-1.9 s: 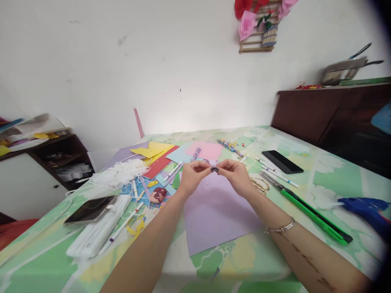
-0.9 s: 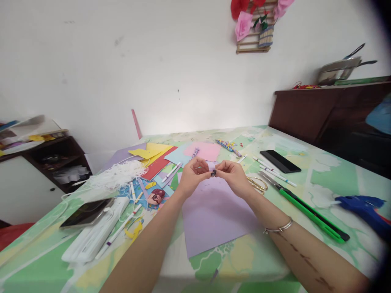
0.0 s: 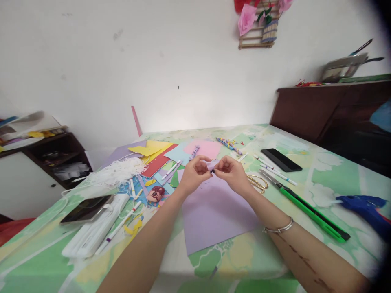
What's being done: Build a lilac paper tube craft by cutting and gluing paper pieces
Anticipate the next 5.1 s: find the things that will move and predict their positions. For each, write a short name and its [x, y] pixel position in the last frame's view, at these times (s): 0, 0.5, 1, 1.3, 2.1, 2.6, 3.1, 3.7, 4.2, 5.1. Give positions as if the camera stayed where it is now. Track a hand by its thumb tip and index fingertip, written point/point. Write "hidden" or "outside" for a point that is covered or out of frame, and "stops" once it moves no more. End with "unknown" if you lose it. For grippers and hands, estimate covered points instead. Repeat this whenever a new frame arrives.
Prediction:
gold-handled scissors: [257, 182] [257, 182] [257, 182] [257, 182] [247, 178] [243, 174] [224, 184] [225, 184] [224, 186] [227, 183]
narrow lilac paper strip: [211, 166] [212, 166] [207, 169] [210, 177] [204, 177] [207, 182] [203, 172] [204, 174] stops
left hand: [214, 173]/[212, 163] [213, 174]/[208, 166] [204, 171]/[203, 163] [215, 184]/[217, 177] [202, 168]/[200, 170] [208, 167]/[207, 171] [203, 164]/[202, 166] [205, 169]/[204, 170] [205, 170]/[205, 174] [206, 169]/[208, 174]
right hand: [214, 171]/[221, 169] [216, 171]/[221, 169] [219, 171]/[222, 169] [217, 177]/[217, 176] [245, 177]/[247, 174] [237, 178]/[240, 172] [232, 161]/[220, 189] [234, 163]/[223, 189] [229, 168]/[217, 192] [229, 171]/[223, 188]

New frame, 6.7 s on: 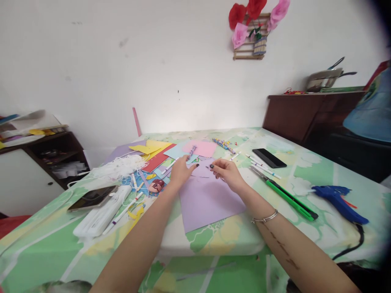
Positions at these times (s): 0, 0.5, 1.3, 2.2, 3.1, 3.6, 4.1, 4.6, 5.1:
narrow lilac paper strip: [205, 172] [208, 171] [207, 172] [206, 174] [202, 184] stops
left hand: [198, 164]/[193, 158] [212, 174]/[212, 167] [210, 167]/[207, 168] [209, 168]/[208, 167] [208, 170]/[207, 169] [208, 170]/[207, 169] [210, 169]/[206, 167] stops

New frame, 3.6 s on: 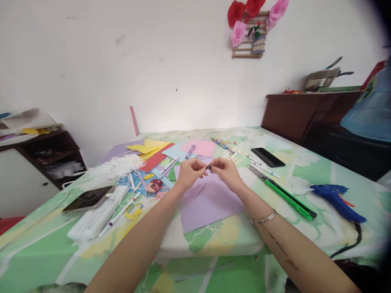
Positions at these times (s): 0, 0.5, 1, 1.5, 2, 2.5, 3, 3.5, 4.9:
right hand: [211, 169]/[211, 166] [210, 168]/[210, 167] [211, 165]/[211, 165] [210, 165]/[210, 165] [210, 167]/[212, 165] [210, 167]/[213, 165] [211, 167]/[213, 164] [213, 168]/[214, 164] [221, 164]/[222, 166]

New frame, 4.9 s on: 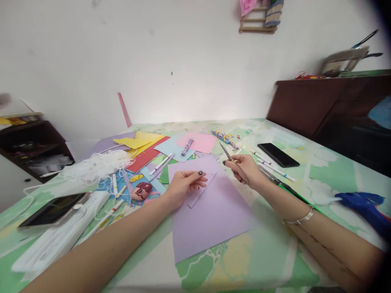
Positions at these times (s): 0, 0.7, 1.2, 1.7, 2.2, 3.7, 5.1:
gold-handled scissors: [235, 165] [222, 177] [226, 173] [224, 173] [224, 176] [216, 187] [216, 186]
left hand: [204, 173]/[206, 175] [210, 185]/[212, 188] unknown
right hand: [224, 164]/[225, 166] [211, 185]/[216, 181] [215, 179]/[220, 178] [216, 181]/[220, 179] [213, 184]/[218, 181] [208, 192]/[219, 195] [210, 190]/[219, 194]

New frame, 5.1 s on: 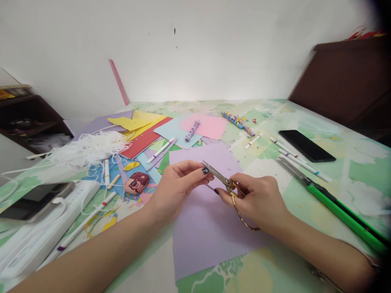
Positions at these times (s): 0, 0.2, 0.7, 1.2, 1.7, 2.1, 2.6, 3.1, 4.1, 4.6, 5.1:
gold-handled scissors: [229, 185] [229, 184] [230, 183] [231, 183] [231, 183] [232, 184] [233, 183] [238, 178] [233, 184] [230, 187] [229, 186]
narrow lilac paper strip: [211, 185] [211, 185] [210, 185] [211, 186] [211, 186] [212, 186] [213, 187] [222, 190] [221, 193] [215, 181] [214, 182]
left hand: [209, 169]/[209, 169] [209, 169]/[209, 169] [209, 170]/[210, 171] [208, 170]/[210, 170] [209, 172]/[211, 171] [211, 173]/[211, 173] [210, 174]/[209, 175] [217, 184]/[225, 182] [220, 190]/[224, 193] [212, 171]/[214, 171] [212, 171]/[215, 171]
right hand: [222, 189]/[233, 195] [223, 189]/[234, 194] [224, 187]/[235, 194] [225, 188]/[236, 194] [225, 187]/[236, 194] [226, 188]/[237, 194] [228, 187]/[239, 194] [227, 186]/[225, 194] [226, 193]/[228, 196] [223, 193]/[239, 200] [222, 189]/[236, 197]

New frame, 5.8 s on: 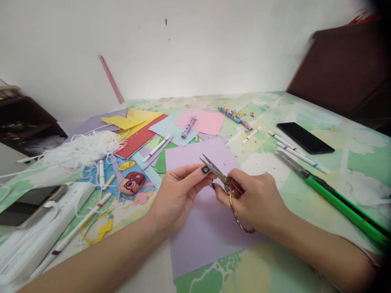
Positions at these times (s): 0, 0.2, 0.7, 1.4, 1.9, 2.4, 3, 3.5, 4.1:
gold-handled scissors: [227, 182] [227, 181] [227, 182] [228, 182] [228, 182] [230, 181] [235, 173] [234, 176] [231, 179]
narrow lilac paper strip: [210, 179] [210, 179] [210, 181] [210, 183] [210, 184] [211, 184] [217, 188] [221, 189] [220, 193]
left hand: [208, 168]/[211, 166] [209, 169]/[210, 167] [208, 169]/[209, 168] [207, 169]/[208, 168] [207, 169]/[208, 168] [207, 168]/[208, 168] [215, 177]/[213, 176] [220, 182]/[219, 182] [221, 191]/[215, 190]
right hand: [219, 184]/[234, 192] [220, 184]/[235, 192] [221, 185]/[236, 193] [223, 184]/[237, 193] [224, 185]/[238, 193] [224, 183]/[239, 192] [225, 179]/[222, 182] [224, 187]/[220, 186] [224, 191]/[222, 192]

